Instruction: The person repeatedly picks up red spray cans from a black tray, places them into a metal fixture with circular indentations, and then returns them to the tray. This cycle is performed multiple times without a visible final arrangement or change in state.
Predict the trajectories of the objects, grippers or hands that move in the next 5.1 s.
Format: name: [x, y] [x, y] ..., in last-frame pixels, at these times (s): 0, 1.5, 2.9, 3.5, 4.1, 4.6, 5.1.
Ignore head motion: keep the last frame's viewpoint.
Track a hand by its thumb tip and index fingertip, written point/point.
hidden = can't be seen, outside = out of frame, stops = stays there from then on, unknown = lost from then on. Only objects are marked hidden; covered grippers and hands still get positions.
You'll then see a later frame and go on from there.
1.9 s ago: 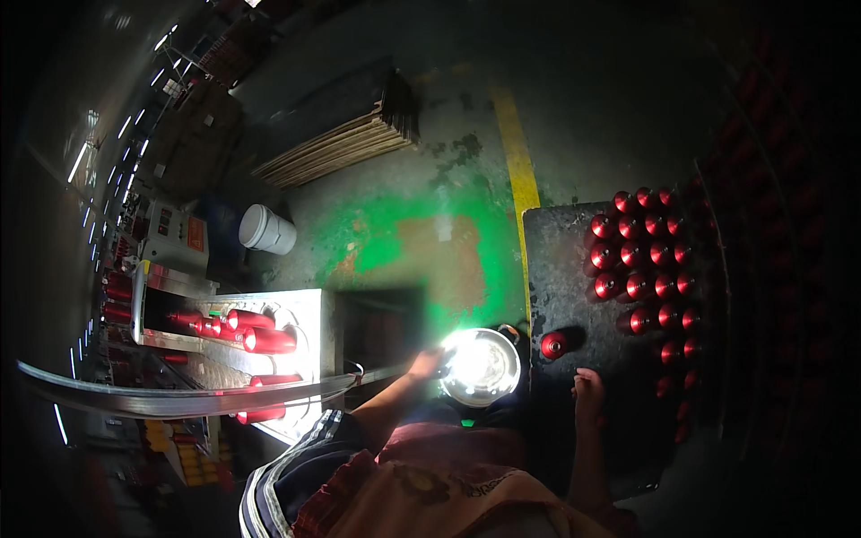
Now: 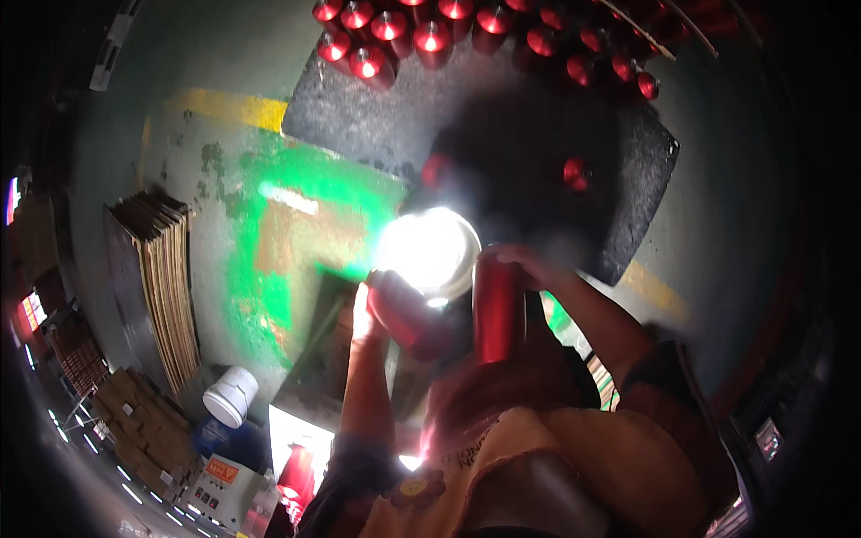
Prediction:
red aluminium can: [404, 312] [449, 211] hidden [521, 177] stops
red aluminium can: [498, 307] [560, 229] [580, 227] stops
red aluminium can: hidden [581, 69] [518, 145] [378, 344] [402, 334] [468, 196] [490, 195]
red aluminium can: hidden [651, 86] [663, 158] [474, 351] [504, 332] [624, 241] [627, 229]
left hand: [373, 277]/[390, 269] [468, 222]/[461, 203] [469, 128]/[466, 117] [374, 309]/[400, 303] [375, 302]/[393, 291] [481, 208]/[481, 190] [497, 196]/[499, 188]
right hand: [502, 257]/[482, 252] [553, 243]/[553, 227] [664, 179]/[664, 165] [454, 328]/[437, 310] [518, 293]/[506, 287] [603, 243]/[610, 229] [607, 224]/[610, 216]

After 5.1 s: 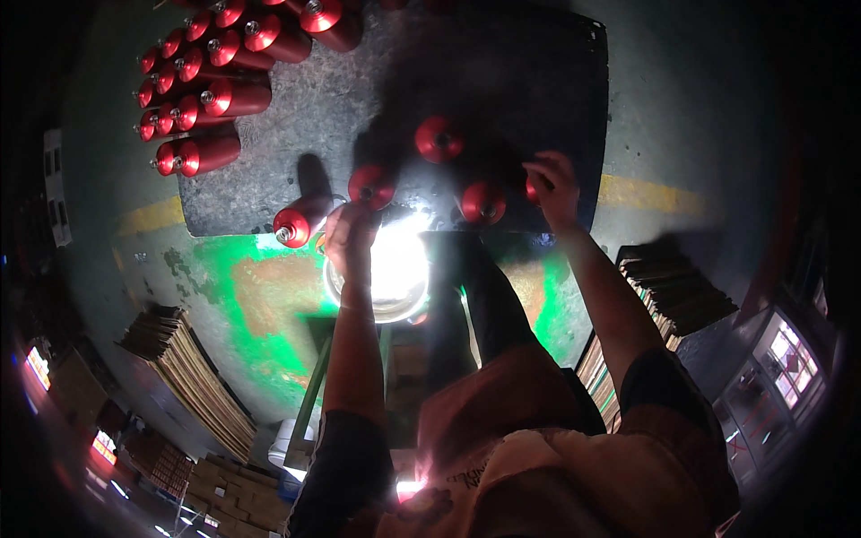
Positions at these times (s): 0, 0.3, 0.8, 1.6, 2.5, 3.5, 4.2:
red aluminium can: [371, 186] [370, 188] [408, 337] outside [368, 529] hidden hidden
red aluminium can: [482, 203] [482, 203] [498, 286] [527, 507] outside hidden [346, 535]
red aluminium can: [342, 229] hidden hidden hidden [379, 521] hidden hidden
red aluminium can: [538, 186] [540, 254] [533, 362] [560, 532] outside hidden outside
left hand: [366, 215]/[361, 207] [377, 200]/[359, 181] [430, 334]/[430, 320] outside [361, 532]/[360, 530] [417, 523]/[399, 524] [344, 533]/[332, 532]
right hand: [529, 174]/[527, 164] [495, 203]/[495, 187] [532, 285]/[530, 272] [546, 492]/[537, 491] outside [419, 532]/[411, 531] [406, 526]/[399, 527]

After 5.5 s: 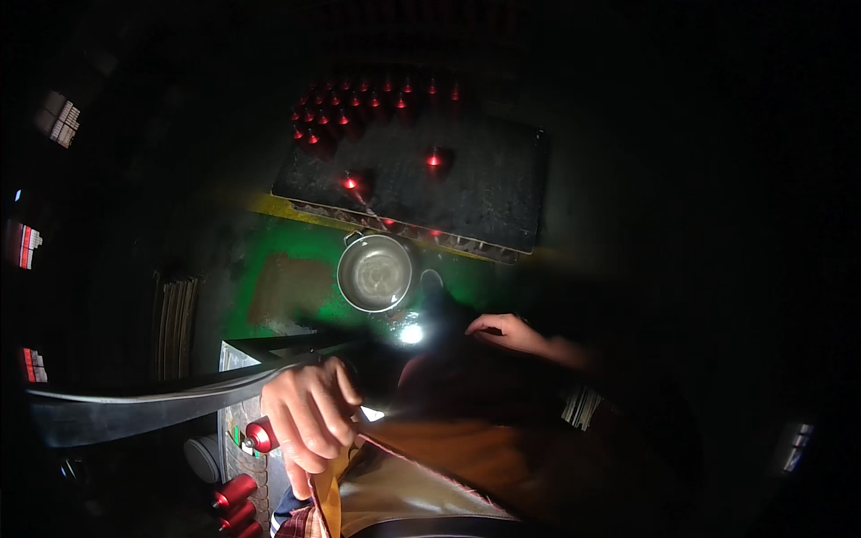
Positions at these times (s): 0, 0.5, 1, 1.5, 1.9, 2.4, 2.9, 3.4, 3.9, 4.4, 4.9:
red aluminium can: hidden [401, 41] [401, 99] [396, 108] [349, 176] [323, 296] [342, 329] [316, 198] [323, 179] stops
red aluminium can: [455, 95] [455, 95] [458, 96] [461, 103] [434, 155] [374, 283] [368, 260] [412, 126] [422, 131] stops
red aluminium can: hidden [345, 122] [345, 122] [345, 122] [345, 122] [345, 122] [345, 122] [345, 122] [345, 122] [341, 125] [337, 230]
red aluminium can: [432, 91] [432, 91] [432, 91] [432, 91] [432, 91] [432, 91] [432, 91] [432, 91] [432, 91] [442, 93] [423, 182]
left hand: [301, 491]/[330, 471] [468, 144]/[485, 139] [411, 121]/[407, 104] [405, 118]/[400, 107] [338, 188]/[339, 189] [326, 299]/[344, 296] [342, 321]/[352, 319] [310, 201]/[299, 194] [334, 162]/[328, 150] [351, 126]/[345, 117] [308, 213]/[322, 213]
right hand: [479, 341]/[471, 335] [505, 173]/[503, 160] [455, 115]/[453, 99] [465, 108]/[465, 94] [454, 145]/[447, 146] [367, 269]/[360, 283] [364, 248]/[354, 262] [417, 140]/[408, 127] [437, 115]/[430, 100] [439, 104]/[434, 91] [423, 167]/[417, 175]

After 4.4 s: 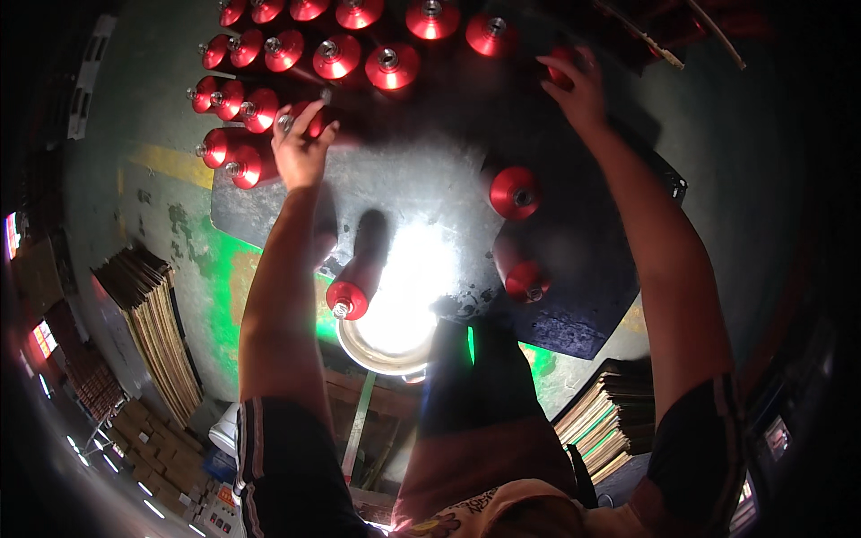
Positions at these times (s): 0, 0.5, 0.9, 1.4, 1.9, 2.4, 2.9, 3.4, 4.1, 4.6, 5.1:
red aluminium can: [309, 122] [348, 421] [361, 436] [367, 440] [399, 385] [413, 291] [422, 299] stops
red aluminium can: [562, 67] [497, 389] [416, 434] [420, 439] [449, 313] [461, 244] [467, 249] stops
red aluminium can: [391, 67] [391, 67] [391, 67] [391, 67] [391, 67] [391, 67] [393, 62] [342, 189] [345, 435] [347, 433] [313, 343]
red aluminium can: [490, 34] [490, 34] [490, 34] [490, 34] [490, 34] [490, 34] [483, 35] [544, 82] [412, 430] [402, 430] [481, 355]
left hand: [333, 123]/[317, 100] [292, 384]/[313, 371] [346, 401]/[362, 397] [357, 410]/[369, 403] [366, 369]/[368, 350] [439, 314]/[429, 294] [425, 92]/[426, 51] [330, 212]/[303, 179] [339, 398]/[351, 391] [349, 402]/[359, 396] [276, 325]/[271, 298]
right hand: [548, 85]/[546, 56] [505, 342]/[486, 327] [392, 397]/[383, 404] [387, 406]/[383, 413] [454, 308]/[445, 287] [459, 275]/[441, 257] [477, 54]/[465, 21] [565, 93]/[575, 55] [390, 387]/[380, 391] [380, 388]/[374, 391] [492, 371]/[485, 353]

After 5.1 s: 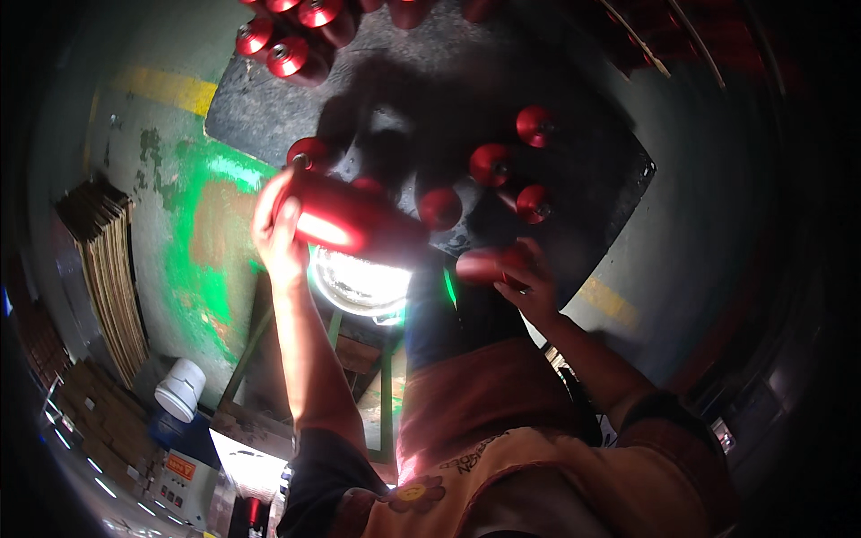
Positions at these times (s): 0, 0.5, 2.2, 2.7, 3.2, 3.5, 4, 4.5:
red aluminium can: [531, 203] [531, 203] [473, 469] outside [238, 518] [238, 480] stops
red aluminium can: [439, 207] [439, 207] [416, 505] outside [238, 512] [241, 481] stops
red aluminium can: [490, 164] [490, 164] hidden outside [262, 531] [257, 504] [245, 504] [245, 504]
red aluminium can: [350, 219] [407, 125] [424, 109] stops
red aluminium can: [494, 265] [482, 257] [518, 380] [427, 447] [242, 429] [263, 403] [224, 388] [224, 388]
left hand: [297, 206]/[295, 178] [433, 138]/[439, 120] [422, 520]/[417, 516] outside [245, 529]/[237, 525] [244, 499]/[237, 495] [234, 515]/[229, 513] [314, 525]/[310, 523]
right hand: [497, 287]/[495, 265] [480, 268]/[476, 263] [490, 478]/[480, 476] outside [245, 537]/[237, 533] [244, 501]/[235, 496] [226, 515]/[216, 513] outside

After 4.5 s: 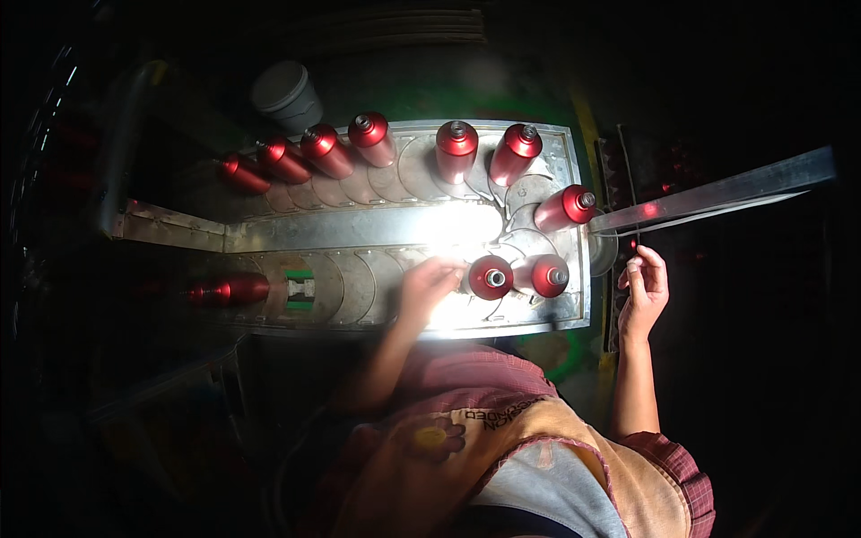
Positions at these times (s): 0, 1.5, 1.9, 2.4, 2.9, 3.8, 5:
red aluminium can: [653, 216] [653, 216] [653, 214] hidden hidden hidden [328, 349]
red aluminium can: [650, 190] [650, 190] [650, 190] [652, 195] [669, 245] [635, 350] [350, 310]
red aluminium can: [688, 259] [688, 259] [691, 263] [667, 250] [688, 326] [650, 391] [531, 329]
red aluminium can: [668, 226] [668, 226] [668, 226] [666, 230] [690, 302] [639, 356] hidden
left hand: [458, 274]/[461, 266] [666, 216]/[664, 216] [665, 215]/[667, 208] [657, 198]/[655, 193] [671, 249]/[675, 244] [630, 366]/[632, 343] [359, 327]/[363, 310]
right hand: [631, 262]/[638, 246] [704, 268]/[708, 266] [695, 255]/[698, 252] [669, 230]/[670, 227] [694, 309]/[696, 304] [654, 375]/[656, 362] [596, 255]/[598, 197]

